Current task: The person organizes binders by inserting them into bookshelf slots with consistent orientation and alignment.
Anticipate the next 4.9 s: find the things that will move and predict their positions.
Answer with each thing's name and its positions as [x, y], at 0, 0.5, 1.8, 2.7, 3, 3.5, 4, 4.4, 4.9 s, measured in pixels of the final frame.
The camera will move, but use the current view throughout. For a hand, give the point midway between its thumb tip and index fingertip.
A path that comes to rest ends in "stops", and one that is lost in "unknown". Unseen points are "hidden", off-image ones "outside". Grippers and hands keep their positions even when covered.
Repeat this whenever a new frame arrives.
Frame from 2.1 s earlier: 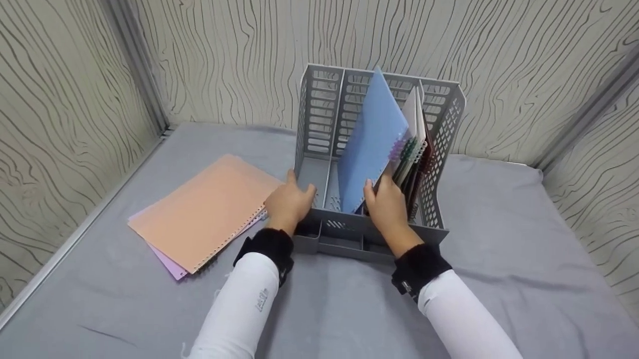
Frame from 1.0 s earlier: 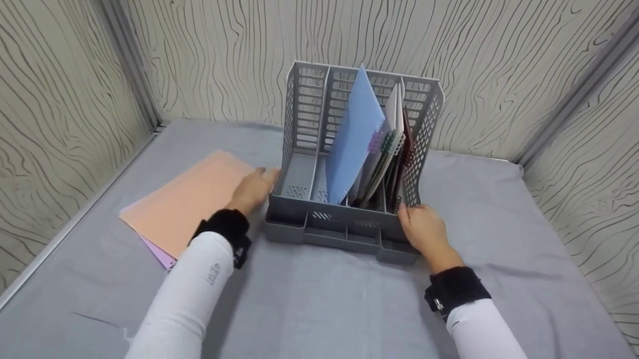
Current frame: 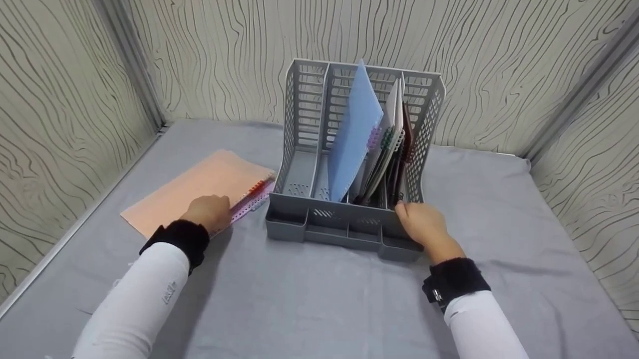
peach-orange binder: [196, 193] [185, 190] [211, 133] [230, 99] [226, 92] [239, 94] [273, 98] [307, 110] [311, 123]
left hand: [232, 223] [214, 198] [202, 154] [217, 148] [218, 153] [230, 158] [260, 153] [290, 148] [302, 156]

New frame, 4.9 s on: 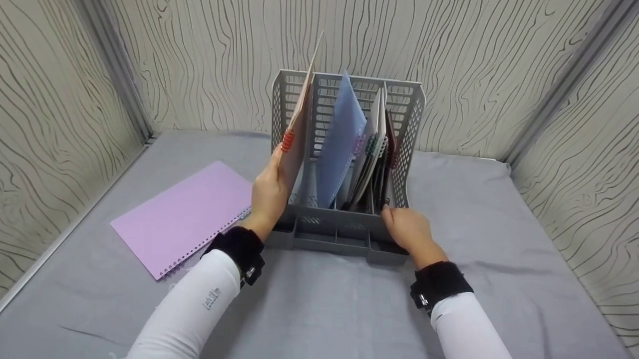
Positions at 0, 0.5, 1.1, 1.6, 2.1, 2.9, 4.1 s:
left hand: [289, 164] [293, 178] [297, 179] [302, 183] [304, 189] [248, 216] [210, 237]

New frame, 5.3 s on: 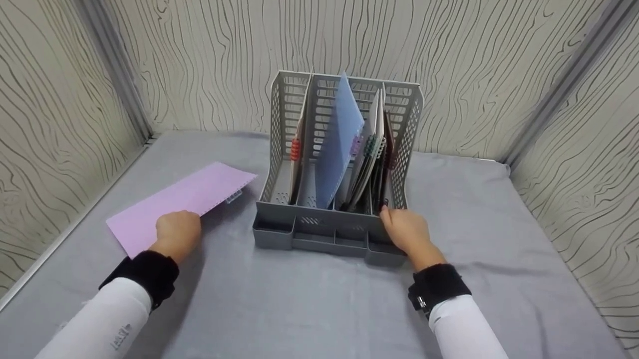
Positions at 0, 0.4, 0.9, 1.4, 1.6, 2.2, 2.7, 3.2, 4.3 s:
purple binder: [180, 204] [177, 191] [188, 162] [193, 138] [195, 132] [195, 109] [209, 108] [228, 110] [274, 118]
left hand: [196, 238] [183, 207] [176, 180] [177, 174] [178, 173] [188, 172] [201, 174] [219, 174] [257, 164]

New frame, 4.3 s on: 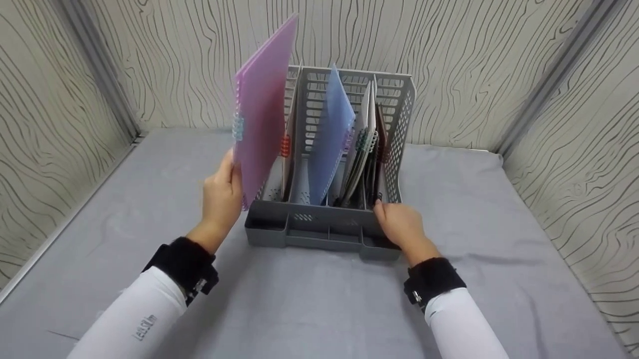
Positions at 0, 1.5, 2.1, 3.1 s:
purple binder: [262, 115] [277, 123] [281, 135] hidden
left hand: [247, 162] [268, 159] [277, 176] unknown

